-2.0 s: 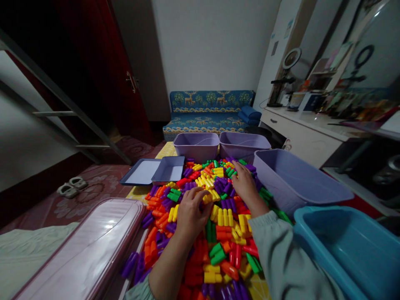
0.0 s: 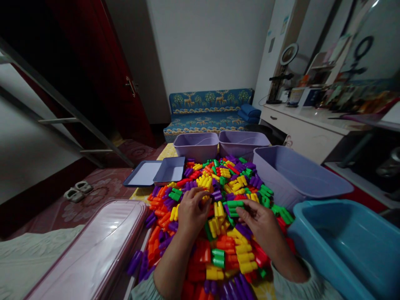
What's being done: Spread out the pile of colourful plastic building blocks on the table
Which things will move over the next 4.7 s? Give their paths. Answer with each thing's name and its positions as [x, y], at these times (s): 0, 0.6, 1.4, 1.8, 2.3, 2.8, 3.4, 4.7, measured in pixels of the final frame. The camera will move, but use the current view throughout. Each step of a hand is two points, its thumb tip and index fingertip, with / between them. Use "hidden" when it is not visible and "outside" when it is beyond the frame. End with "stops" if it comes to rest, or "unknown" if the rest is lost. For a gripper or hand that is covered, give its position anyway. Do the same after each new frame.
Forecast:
green plastic block: [176, 194] [176, 194] [178, 195] [179, 196] [178, 192] [218, 209] [336, 206] hidden
left hand: [208, 199]/[210, 195] [203, 203]/[212, 196] [179, 191]/[184, 181] [175, 202]/[181, 189] [182, 192]/[181, 191] [213, 208]/[215, 204] [216, 210]/[215, 209] [215, 211]/[222, 207]
right hand: [237, 206]/[236, 205] [239, 206]/[239, 197] [238, 198]/[234, 194] [228, 204]/[225, 204] [228, 205]/[224, 207] [220, 215]/[219, 204] [319, 205]/[315, 198] [225, 216]/[220, 210]

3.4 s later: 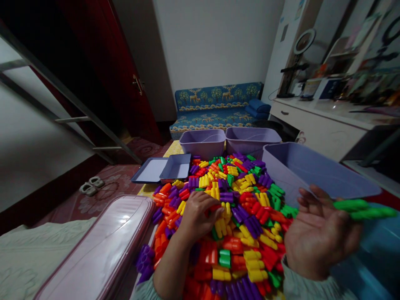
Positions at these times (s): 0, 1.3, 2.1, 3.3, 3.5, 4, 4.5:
yellow plastic block: hidden hidden hidden [202, 199] [225, 202] [230, 209] [231, 207]
left hand: [223, 209]/[221, 208] [222, 210]/[229, 206] [213, 205]/[221, 191] [208, 197]/[207, 199] [218, 206]/[216, 208] [212, 195]/[210, 192] [227, 212]/[225, 202]
right hand: [341, 209]/[337, 200] [232, 215]/[227, 209] [233, 213]/[229, 209] [234, 212]/[229, 207] [233, 215]/[234, 193] [236, 214]/[235, 202] [236, 213]/[235, 202]

